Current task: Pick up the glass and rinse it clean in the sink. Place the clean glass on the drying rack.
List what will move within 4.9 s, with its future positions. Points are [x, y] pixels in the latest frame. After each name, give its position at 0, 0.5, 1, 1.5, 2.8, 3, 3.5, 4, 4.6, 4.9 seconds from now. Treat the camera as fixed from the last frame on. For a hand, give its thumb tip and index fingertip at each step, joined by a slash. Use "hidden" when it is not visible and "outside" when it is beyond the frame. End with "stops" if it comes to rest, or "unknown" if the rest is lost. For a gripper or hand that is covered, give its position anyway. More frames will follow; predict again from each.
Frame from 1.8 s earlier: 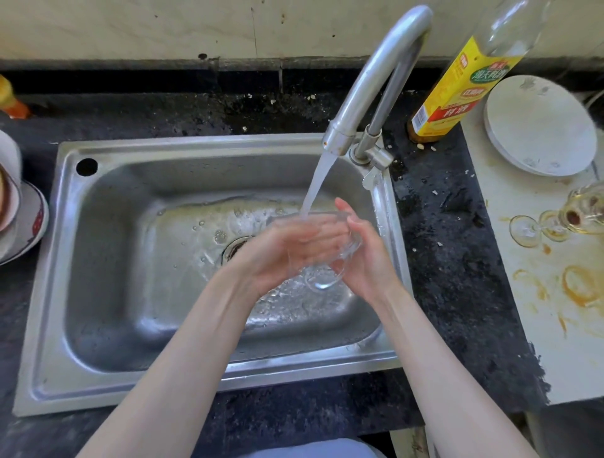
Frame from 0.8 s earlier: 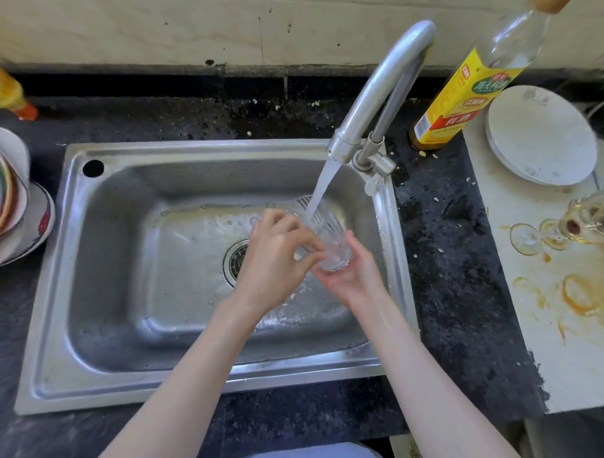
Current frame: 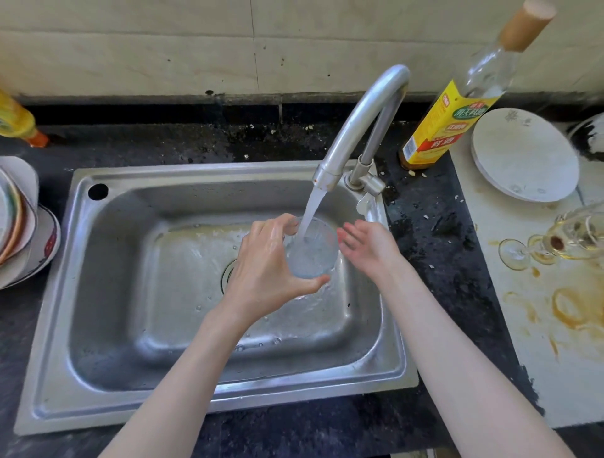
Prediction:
clear ribbed glass mug with handle: [311, 249] [317, 232] [316, 220] [320, 239] outside outside hidden hidden hidden hidden
metal faucet lever handle: [365, 202] [369, 198] [371, 181] stops
left hand: [331, 279]/[301, 219] [338, 265]/[312, 205] [339, 248]/[304, 183] [335, 278]/[305, 207] outside/[466, 379] outside unknown
right hand: [349, 227]/[348, 218] [367, 201]/[361, 192] [373, 196]/[364, 198] [343, 208]/[308, 231] outside/[593, 448] outside unknown

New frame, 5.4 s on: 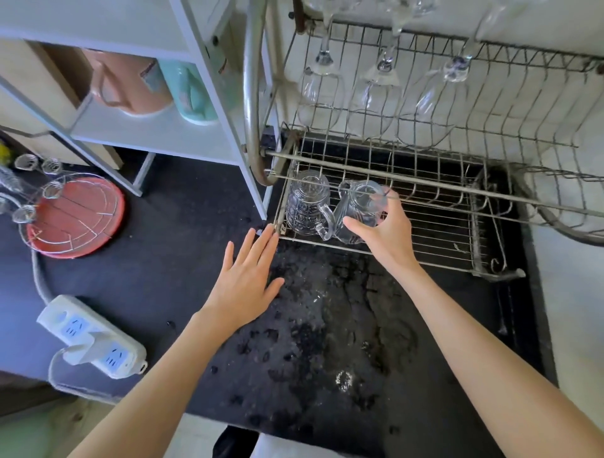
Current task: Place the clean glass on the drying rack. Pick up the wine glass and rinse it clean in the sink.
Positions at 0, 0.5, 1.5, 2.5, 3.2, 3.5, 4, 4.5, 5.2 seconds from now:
left hand: [283, 274]/[273, 227] [286, 274]/[277, 228] outside outside outside outside outside outside outside
right hand: [342, 217]/[370, 191] [343, 230]/[386, 193] outside outside outside outside outside outside outside

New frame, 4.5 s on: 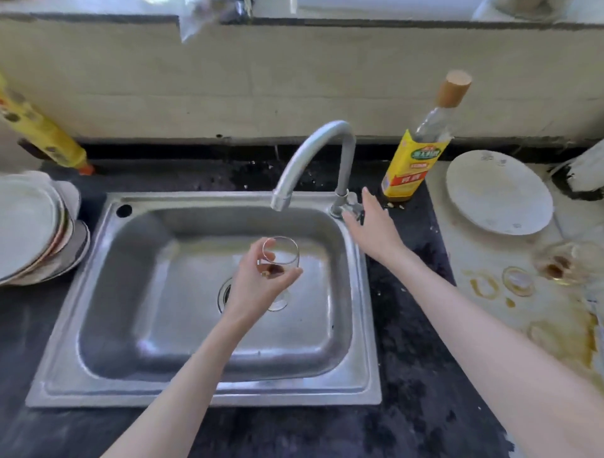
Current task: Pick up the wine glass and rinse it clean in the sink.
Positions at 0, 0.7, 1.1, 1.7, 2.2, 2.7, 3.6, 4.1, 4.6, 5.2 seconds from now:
small clear wine glass: [278, 266] [270, 287] [277, 294] [289, 296] [282, 289] [279, 294] [276, 276] [283, 279] [287, 299] [292, 275]
metal faucet lever handle: [354, 207] [340, 228] stops
left hand: [300, 268]/[281, 242] [289, 279]/[270, 264] [284, 266]/[279, 279] [277, 268]/[286, 283] [290, 259]/[278, 253] [277, 261]/[279, 269] [288, 269]/[273, 254] [292, 287]/[278, 250] [252, 286]/[260, 291] [276, 287]/[276, 278]
right hand: [344, 209]/[362, 187] [324, 252]/[333, 222] [316, 257]/[322, 229] [288, 275]/[284, 295] [294, 256]/[264, 290] [285, 263]/[271, 302] [293, 253]/[261, 271] [299, 255]/[261, 264] [276, 288]/[291, 290] [299, 243]/[275, 275]

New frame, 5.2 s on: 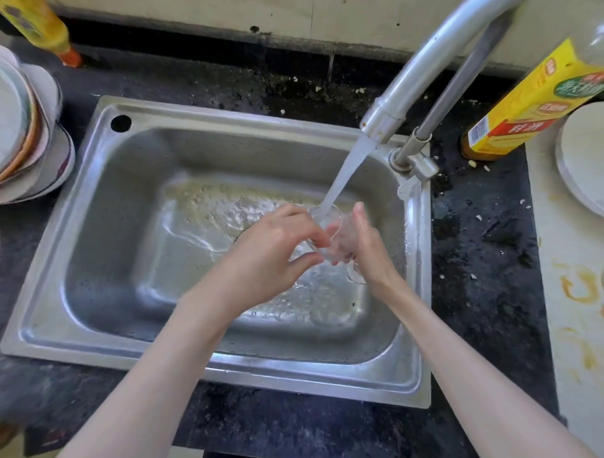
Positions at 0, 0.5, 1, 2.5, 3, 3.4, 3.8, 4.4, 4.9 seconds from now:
small clear wine glass: [333, 238] [328, 232] [322, 226] [323, 244] [329, 243] [323, 242] [316, 231] [303, 232] [293, 221]
left hand: [325, 256]/[324, 243] [335, 248]/[325, 247] [332, 251]/[330, 242] [291, 254]/[319, 263] [318, 265]/[328, 265] [299, 262]/[324, 268] [318, 248]/[298, 235] [308, 212]/[287, 211] [279, 180]/[279, 195]
right hand: [357, 199]/[317, 237] [340, 201]/[312, 221] [323, 212]/[312, 218] [339, 205]/[303, 237] [332, 199]/[295, 233] [324, 195]/[293, 236] [328, 201]/[298, 236] [316, 191]/[268, 218] [310, 225]/[297, 243]

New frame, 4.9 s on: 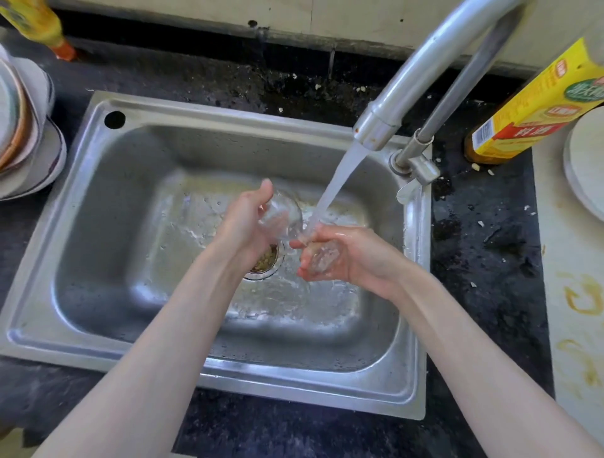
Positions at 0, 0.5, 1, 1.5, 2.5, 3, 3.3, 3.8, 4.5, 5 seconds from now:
small clear wine glass: [288, 225] [273, 238] [277, 233] [277, 209] [321, 234] [326, 225] [332, 203] [346, 179] [348, 211] [345, 240]
metal faucet lever handle: [410, 191] [410, 191] [410, 191] [410, 191] [410, 191] [410, 191] [418, 185] [440, 165] [430, 165] [430, 165]
left hand: [274, 181]/[274, 197] [257, 212]/[264, 220] [250, 206]/[262, 218] [282, 188]/[264, 187] [358, 251]/[327, 204] [363, 245]/[330, 193] [368, 225]/[328, 169] [377, 203]/[364, 139] [382, 241]/[342, 176] [343, 277]/[319, 219]
right hand: [305, 230]/[291, 247] [309, 222]/[295, 230] [314, 199]/[306, 229] [307, 242]/[309, 243] [366, 224]/[361, 216] [395, 203]/[384, 198] [425, 186]/[411, 180] [456, 163]/[435, 165] [356, 216]/[344, 218] [409, 185]/[413, 187]

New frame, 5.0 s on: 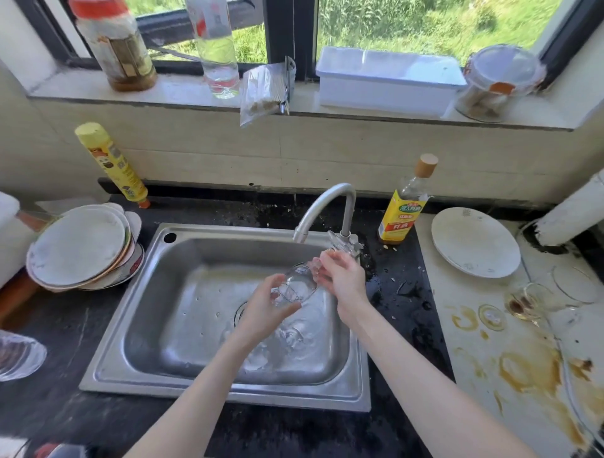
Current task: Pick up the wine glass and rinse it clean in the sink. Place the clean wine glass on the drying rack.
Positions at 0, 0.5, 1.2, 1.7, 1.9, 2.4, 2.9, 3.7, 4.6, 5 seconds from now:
small clear wine glass: [298, 283] [324, 296] outside hidden hidden hidden hidden hidden hidden hidden
left hand: [300, 304]/[287, 277] [315, 326]/[307, 293] outside unknown
right hand: [321, 255]/[321, 255] [330, 278]/[326, 273] outside unknown

